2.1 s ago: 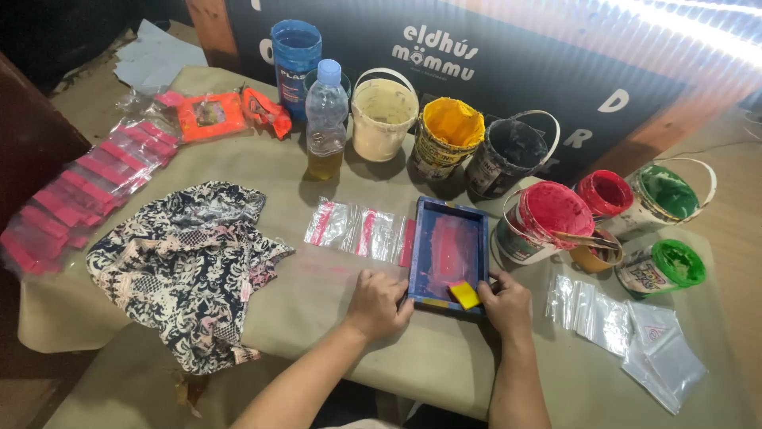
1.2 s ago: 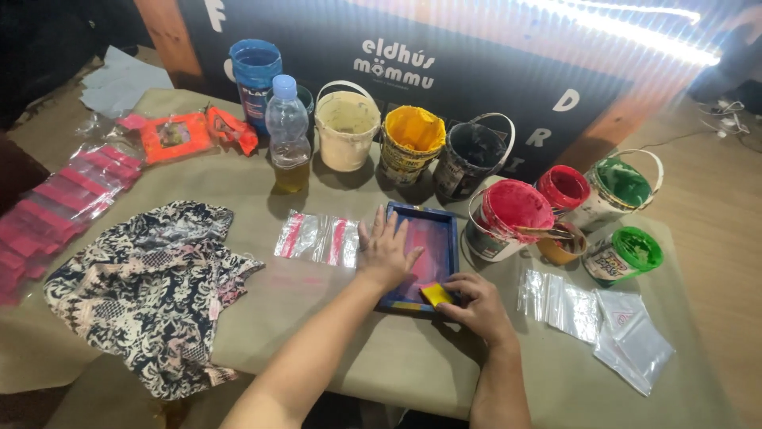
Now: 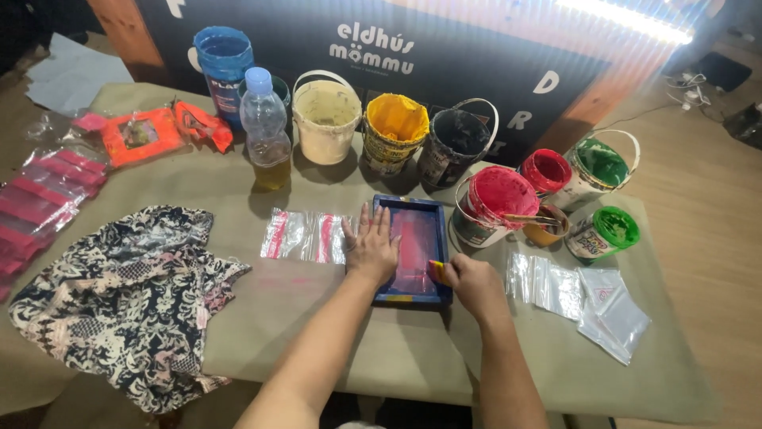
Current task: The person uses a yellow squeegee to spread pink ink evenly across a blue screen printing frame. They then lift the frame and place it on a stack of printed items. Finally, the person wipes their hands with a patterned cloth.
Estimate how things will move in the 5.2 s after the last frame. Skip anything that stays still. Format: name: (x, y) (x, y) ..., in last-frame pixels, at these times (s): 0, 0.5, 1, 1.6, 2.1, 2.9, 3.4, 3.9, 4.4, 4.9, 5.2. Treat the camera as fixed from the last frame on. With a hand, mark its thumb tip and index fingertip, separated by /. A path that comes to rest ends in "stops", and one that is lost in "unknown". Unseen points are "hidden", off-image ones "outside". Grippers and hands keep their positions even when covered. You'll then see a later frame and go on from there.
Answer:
yellow squeegee: (436, 268) (430, 258) (425, 251) (417, 268) (418, 219) (412, 261) (419, 226) (410, 229) (413, 276) (422, 249) (415, 255)
left hand: (401, 238)/(386, 211) (399, 236)/(387, 211) (400, 235)/(388, 211) (397, 235)/(386, 210) (385, 241)/(384, 211) stops
right hand: (446, 267)/(453, 272) (430, 254)/(435, 258) (429, 255)/(427, 253) (422, 266)/(421, 263) (420, 225)/(419, 219) (414, 267)/(413, 268) (424, 232)/(425, 229) (413, 237)/(417, 237) (421, 287)/(420, 282) (424, 251)/(423, 247) (413, 252)/(417, 247)

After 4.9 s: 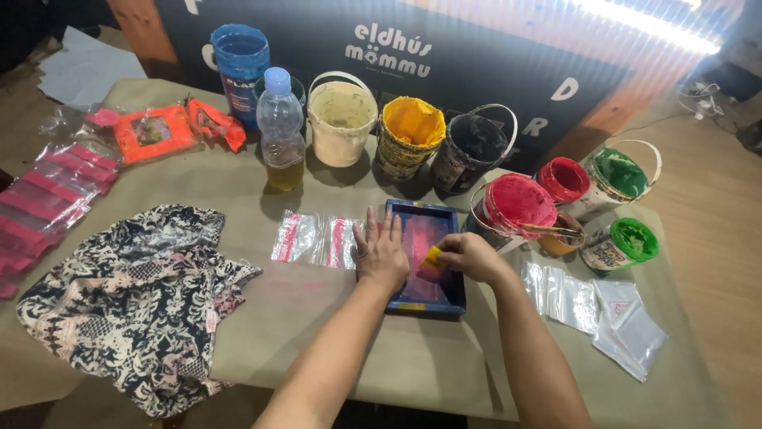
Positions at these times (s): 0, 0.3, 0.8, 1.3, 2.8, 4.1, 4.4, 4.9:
yellow squeegee: (433, 256) (424, 261) (427, 237) (421, 275) (429, 228) (428, 255) (429, 254) (421, 275)
right hand: (436, 259)/(435, 255) (423, 259)/(428, 254) (432, 239)/(433, 233) (424, 282)/(427, 282) (434, 234)/(437, 233) (431, 257)/(434, 255) (428, 256)/(434, 251) (426, 283)/(432, 285)

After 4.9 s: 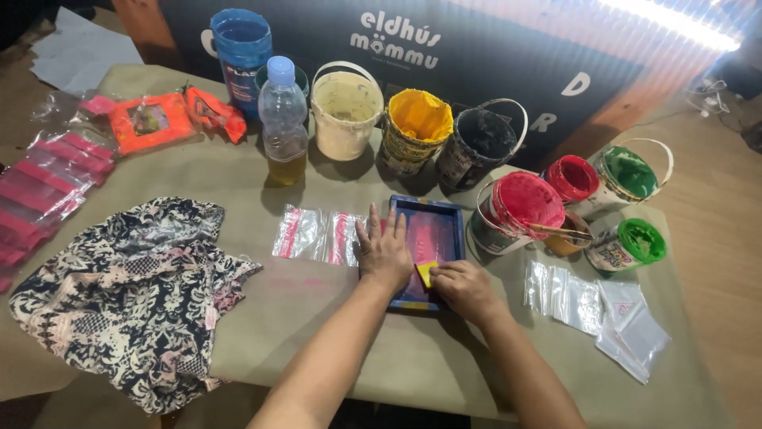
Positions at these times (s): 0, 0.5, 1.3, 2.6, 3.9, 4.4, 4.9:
yellow squeegee: (426, 273) (431, 286) (430, 224) (421, 282) (425, 230) (423, 285) (427, 219)
right hand: (431, 281)/(436, 284) (442, 296)/(441, 294) (433, 224)/(435, 223) (431, 288)/(424, 288) (434, 236)/(430, 237) (427, 292)/(430, 296) (434, 222)/(432, 221)

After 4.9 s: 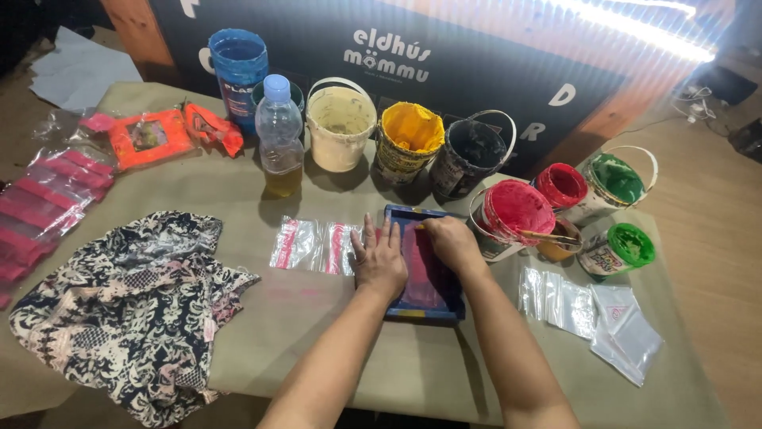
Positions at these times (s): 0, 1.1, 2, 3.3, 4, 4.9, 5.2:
yellow squeegee: (421, 226) (424, 226) (422, 232) (422, 286) (416, 265) (421, 259) (417, 293)
right hand: (428, 229)/(426, 228) (426, 229)/(423, 228) (430, 235)/(427, 236) (434, 291)/(428, 290) (427, 269)/(419, 266) (438, 266)/(429, 250) (422, 299)/(426, 303)

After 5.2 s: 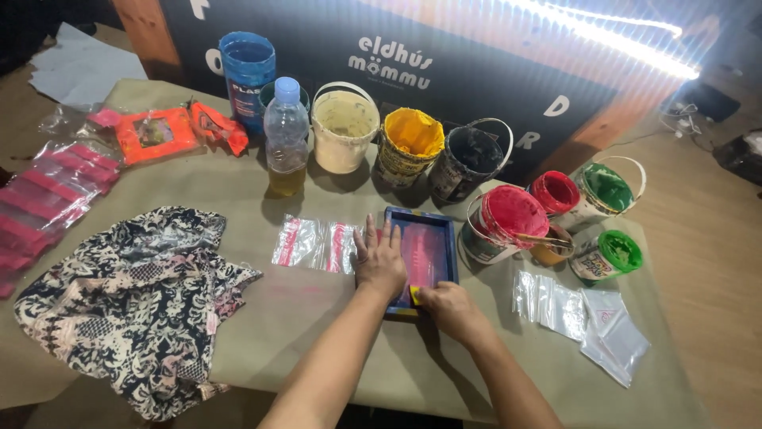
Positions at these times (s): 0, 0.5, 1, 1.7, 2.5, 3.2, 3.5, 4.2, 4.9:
yellow squeegee: (416, 294) (422, 232) (418, 276) (424, 308) stops
clear plastic strip with pink stripes: (326, 245) (326, 245) (326, 245) (326, 245) (326, 245) (330, 249) (332, 249) (337, 250) (341, 252)
left hand: (393, 259)/(397, 227) (391, 259)/(395, 227) (392, 259)/(396, 228) (393, 240)/(379, 217) (364, 292)/(356, 268) stops
right hand: (420, 300)/(424, 304) (429, 233)/(427, 232) (429, 282)/(421, 282) (458, 283)/(469, 271) (452, 293)/(460, 285) (457, 291)/(458, 287) stops

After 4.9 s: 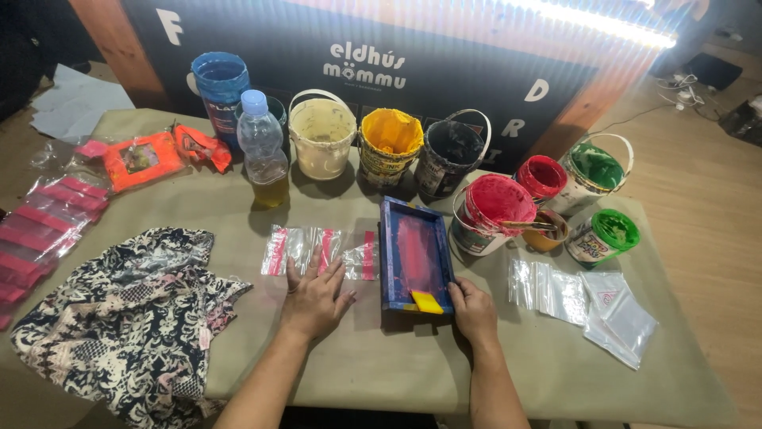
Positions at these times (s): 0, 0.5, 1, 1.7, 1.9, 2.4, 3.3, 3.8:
blue screen printing frame: (417, 257) (397, 299) (390, 334) (271, 248) (236, 236) (191, 231) stops
black and white patterned cloth: (131, 319) (131, 319) (131, 319) (166, 334) (170, 347) (212, 354) (478, 356) (477, 336)
clear plastic strip with pink stripes: (321, 253) (338, 276) (338, 276) (338, 276) (338, 276) (338, 276) (338, 276) (344, 254)
left hand: (353, 292)/(343, 270) (332, 272)/(329, 254) (315, 274)/(313, 256) (238, 332)/(235, 336) (235, 323)/(199, 307) (220, 334)/(228, 335) (319, 290)/(318, 287) (270, 240)/(264, 228)
right hand: (454, 283)/(451, 279) (442, 305)/(436, 298) (442, 336)/(434, 327) (316, 259)/(317, 256) (277, 252)/(283, 248) (231, 280)/(241, 264) (478, 322)/(476, 315) (429, 238)/(425, 232)

